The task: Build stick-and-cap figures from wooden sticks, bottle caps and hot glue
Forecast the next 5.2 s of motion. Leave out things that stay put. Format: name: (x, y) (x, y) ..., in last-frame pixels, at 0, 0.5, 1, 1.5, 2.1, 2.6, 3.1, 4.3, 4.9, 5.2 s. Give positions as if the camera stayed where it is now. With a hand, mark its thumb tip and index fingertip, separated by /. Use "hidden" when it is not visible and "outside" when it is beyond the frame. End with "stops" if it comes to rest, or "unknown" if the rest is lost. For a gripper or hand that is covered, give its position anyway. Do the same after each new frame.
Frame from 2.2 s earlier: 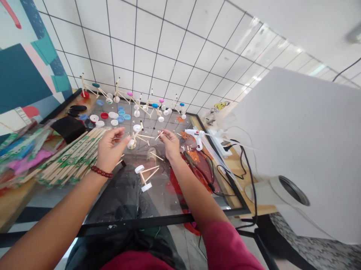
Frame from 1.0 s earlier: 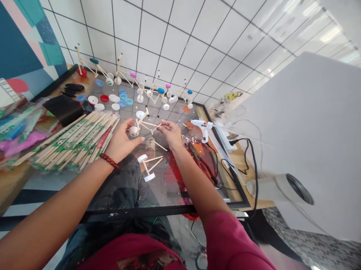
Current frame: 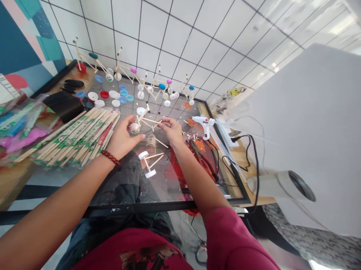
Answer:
left hand: (144, 136)/(137, 118) (144, 136)/(138, 118) (144, 135)/(137, 118) (144, 135)/(137, 118) (143, 135)/(137, 118) (143, 136)/(137, 118) (142, 136)/(137, 118) (139, 130)/(137, 115) stops

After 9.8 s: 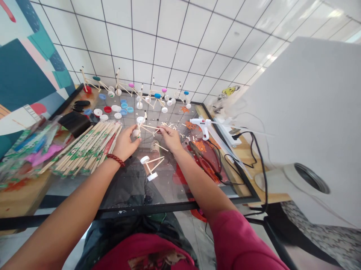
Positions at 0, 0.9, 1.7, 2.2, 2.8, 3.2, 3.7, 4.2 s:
right hand: (157, 128)/(155, 128) (157, 127)/(155, 127) (156, 128)/(154, 128) (156, 128)/(155, 128) (156, 129)/(155, 128) (157, 136)/(154, 129) (156, 133)/(154, 130) (155, 132)/(153, 127)

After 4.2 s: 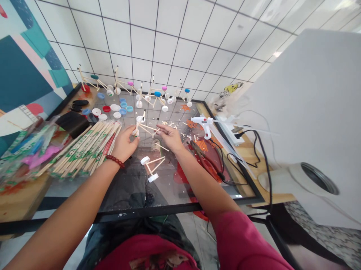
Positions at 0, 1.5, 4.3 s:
right hand: (155, 132)/(153, 127) (155, 135)/(152, 130) (156, 135)/(152, 134)

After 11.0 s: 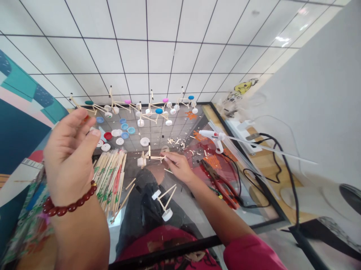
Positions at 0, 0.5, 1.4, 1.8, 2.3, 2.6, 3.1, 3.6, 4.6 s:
left hand: (106, 134)/(85, 112) (105, 133)/(86, 111) (93, 132)/(89, 121) (28, 133)/(30, 141) (85, 132)/(72, 126) (81, 142)/(40, 116) (78, 143)/(73, 117) (95, 139)/(86, 116) (100, 143)/(93, 114)

